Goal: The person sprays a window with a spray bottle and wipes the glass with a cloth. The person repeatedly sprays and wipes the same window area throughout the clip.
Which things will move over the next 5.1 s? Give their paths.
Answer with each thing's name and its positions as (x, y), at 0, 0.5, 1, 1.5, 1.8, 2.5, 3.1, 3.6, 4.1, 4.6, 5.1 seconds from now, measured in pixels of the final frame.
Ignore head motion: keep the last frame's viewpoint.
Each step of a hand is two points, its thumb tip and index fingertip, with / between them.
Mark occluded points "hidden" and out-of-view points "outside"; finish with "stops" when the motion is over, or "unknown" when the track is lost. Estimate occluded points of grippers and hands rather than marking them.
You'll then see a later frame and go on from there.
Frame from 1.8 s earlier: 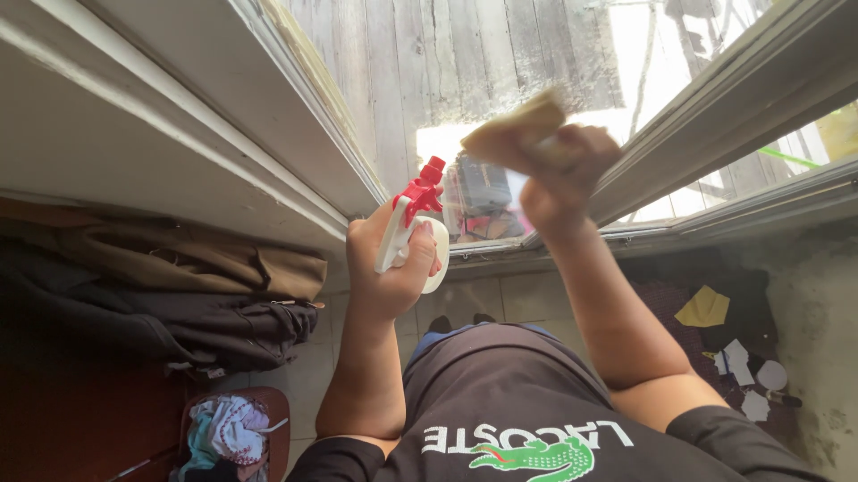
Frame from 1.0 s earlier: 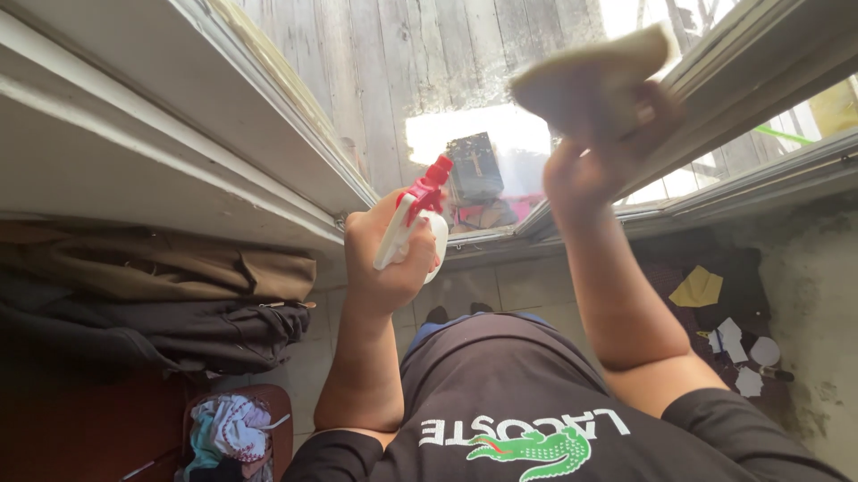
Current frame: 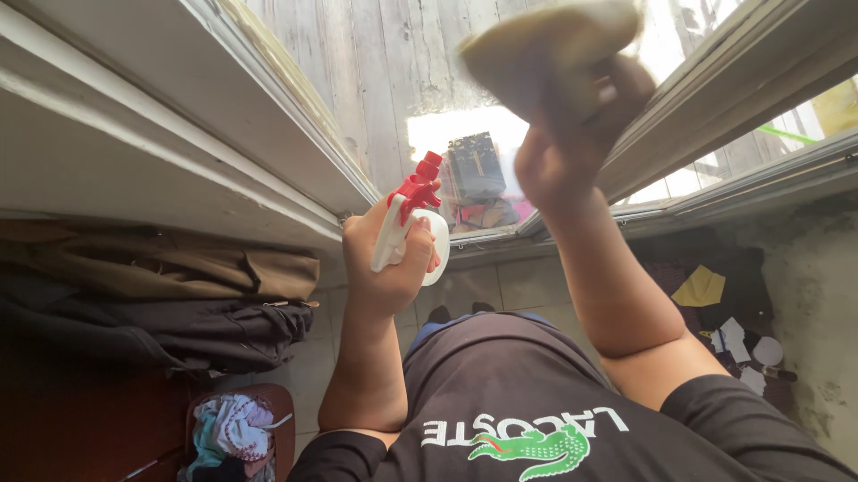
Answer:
pale yellow cleaning cloth: (547, 56) (572, 103) (505, 125) (528, 92) (561, 95) (460, 136) (480, 100) (565, 37) (458, 149) (497, 94) (521, 80)
left hand: (420, 232)/(434, 198) (417, 228)/(432, 200) (420, 225)/(434, 236) (418, 235)/(432, 198) (415, 232)/(429, 190) (415, 225)/(425, 239) (414, 233)/(429, 204) (414, 237)/(431, 200) (419, 227)/(432, 242) (417, 230)/(427, 249) (415, 235)/(430, 204)
right hand: (553, 105)/(536, 65) (587, 126)/(596, 107) (496, 130)/(512, 141) (534, 119)/(512, 117) (582, 118)/(592, 109) (496, 149)/(448, 149) (486, 134)/(455, 112) (565, 72)/(559, 16) (446, 152)/(444, 131) (515, 125)/(477, 122) (523, 121)/(496, 83)

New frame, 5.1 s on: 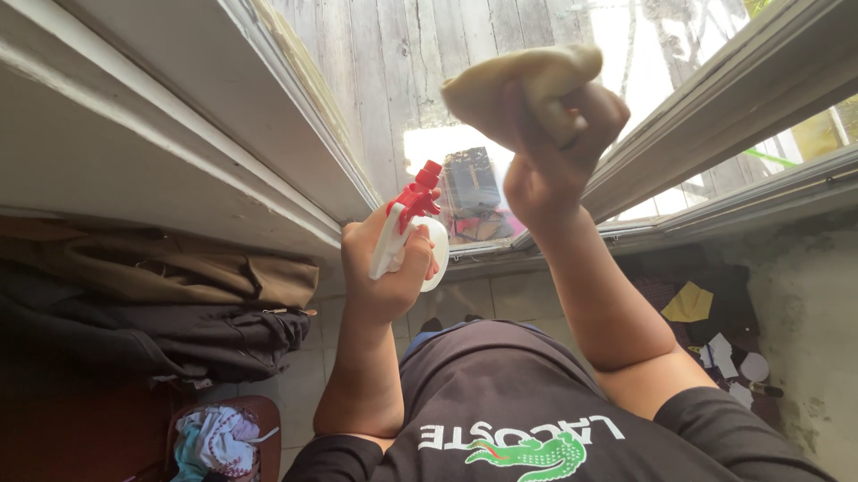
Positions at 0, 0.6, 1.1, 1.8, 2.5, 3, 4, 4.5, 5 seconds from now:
white spray bottle with red nozzle: (409, 228) (405, 211) (388, 217) (393, 218) (393, 222) (397, 222) (398, 216) (393, 218) (386, 226)
pale yellow cleaning cloth: (523, 94) (580, 85) (432, 150) (515, 92) (499, 106) (494, 111) (489, 113) (495, 112) (415, 143)
left hand: (420, 240)/(434, 209) (410, 214)/(424, 184) (396, 215)/(417, 193) (404, 220)/(425, 203) (405, 226)/(423, 211) (409, 223)/(423, 219) (405, 216)/(424, 207) (401, 217)/(420, 191) (394, 234)/(404, 194)
right hand: (524, 133)/(500, 95) (579, 122)/(607, 89) (447, 168)/(401, 169) (526, 121)/(483, 109) (515, 127)/(468, 119) (511, 130)/(466, 125) (512, 132)/(464, 123) (508, 128)/(464, 111) (421, 181)/(395, 159)

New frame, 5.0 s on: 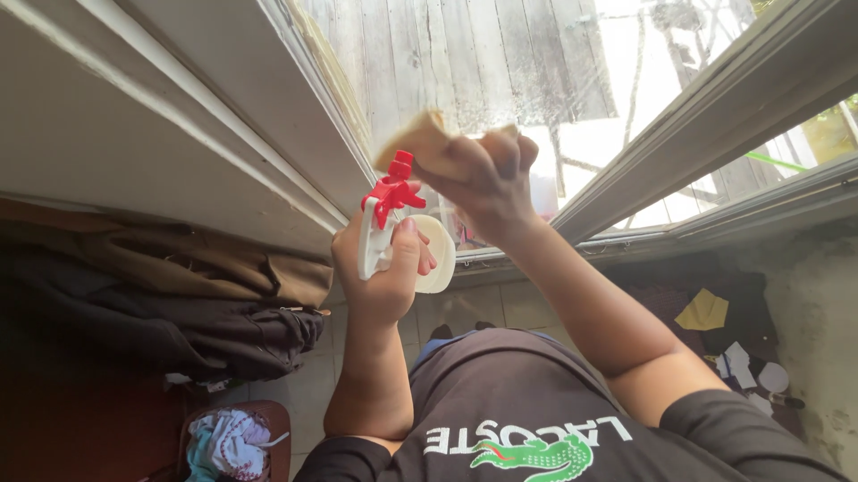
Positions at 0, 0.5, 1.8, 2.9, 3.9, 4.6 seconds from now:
white spray bottle with red nozzle: (398, 224) (402, 217) (405, 192) (401, 193) (406, 185) (401, 192)
pale yellow cleaning cloth: (426, 146) (466, 75) (507, 122) stops
left hand: (406, 231)/(417, 192) (408, 228)/(422, 185) (417, 189)/(438, 172) (417, 187)/(430, 210) (412, 189)/(429, 147) (409, 187)/(428, 192)
right hand: (431, 183)/(407, 161) (490, 119)/(471, 94) (531, 136)/(480, 130) (529, 138)/(483, 135) (525, 132)/(496, 122) (531, 134)/(487, 131)

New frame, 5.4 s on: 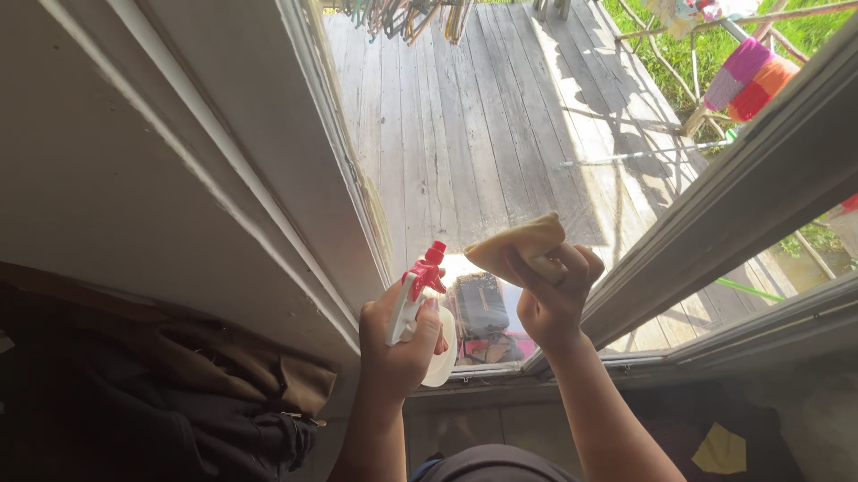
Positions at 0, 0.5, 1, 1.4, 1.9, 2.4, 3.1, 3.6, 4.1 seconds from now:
pale yellow cleaning cloth: (519, 249) (520, 249) (521, 248) (520, 251) (534, 243) (555, 225) (551, 231) (542, 240) (544, 230)
left hand: (431, 311)/(445, 281) (433, 307)/(447, 279) (436, 306)/(450, 278) (435, 307)/(449, 278) (436, 309)/(444, 338) (436, 315)/(453, 318) (435, 314)/(449, 321) (429, 321)/(444, 301) (430, 303)/(446, 283)
right hand: (525, 266)/(504, 253) (528, 266)/(506, 254) (529, 266)/(506, 254) (524, 265)/(505, 255) (546, 257)/(514, 247) (558, 245)/(530, 232) (555, 251)/(525, 243) (548, 271)/(525, 248) (552, 263)/(540, 238)

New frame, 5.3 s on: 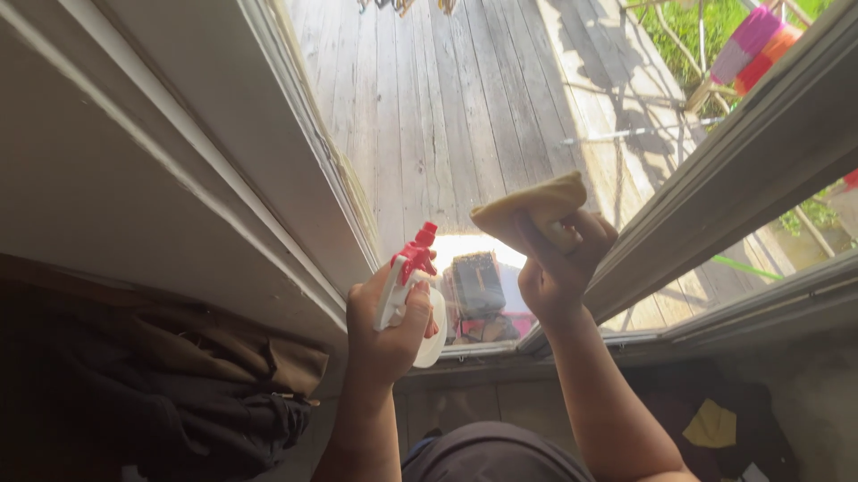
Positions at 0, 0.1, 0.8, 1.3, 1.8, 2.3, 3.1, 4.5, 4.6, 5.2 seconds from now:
pale yellow cleaning cloth: (531, 213) (532, 213) (544, 177) (588, 195) (458, 250) (568, 208) (569, 199) (524, 198) (523, 196) (516, 204)
left hand: (423, 287)/(437, 300) (422, 287)/(441, 286) (423, 300)/(444, 276) (414, 299)/(430, 273) (410, 304)/(426, 277) (415, 303)/(432, 279) (415, 296)/(432, 271) (420, 292)/(435, 263) (422, 293)/(435, 257) (415, 295)/(433, 273)
right hand: (545, 229)/(507, 223) (549, 227)/(508, 221) (537, 239)/(534, 187) (572, 213)/(614, 202) (455, 274)/(432, 262) (572, 218)/(576, 184) (571, 217)/(585, 180) (523, 221)/(507, 198) (521, 220)/(505, 196) (516, 238)/(502, 206)

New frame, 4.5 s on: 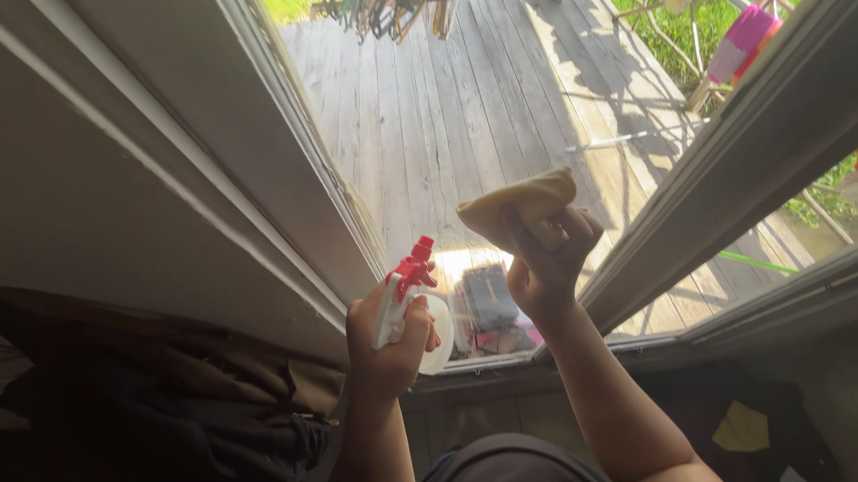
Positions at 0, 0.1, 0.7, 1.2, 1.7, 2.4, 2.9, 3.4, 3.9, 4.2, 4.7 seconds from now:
white spray bottle with red nozzle: (412, 304) (413, 302) (407, 305) (404, 307) (404, 308) (399, 305) (396, 303) (412, 298) (406, 296) (399, 295) (391, 292)
pale yellow cleaning cloth: (519, 210) (518, 208) (511, 216) (504, 230) (507, 227) (497, 237) (495, 234) (502, 229) (497, 224) (506, 217) (506, 212)
left hand: (420, 308)/(433, 279) (422, 309)/(433, 273) (415, 311)/(431, 289) (412, 311)/(430, 285) (413, 308)/(428, 278) (382, 296)/(393, 310) (397, 313)/(401, 281) (418, 303)/(434, 299) (412, 299)/(427, 272) (408, 299)/(422, 279) (402, 295)/(412, 269)
right hand: (519, 233)/(501, 212) (518, 231)/(499, 210) (515, 249)/(497, 219) (515, 251)/(488, 235) (519, 249)/(491, 232) (508, 268)/(487, 247) (502, 249)/(482, 239) (512, 246)/(490, 229) (505, 240)/(481, 223) (517, 242)/(495, 219) (516, 233)/(492, 214)

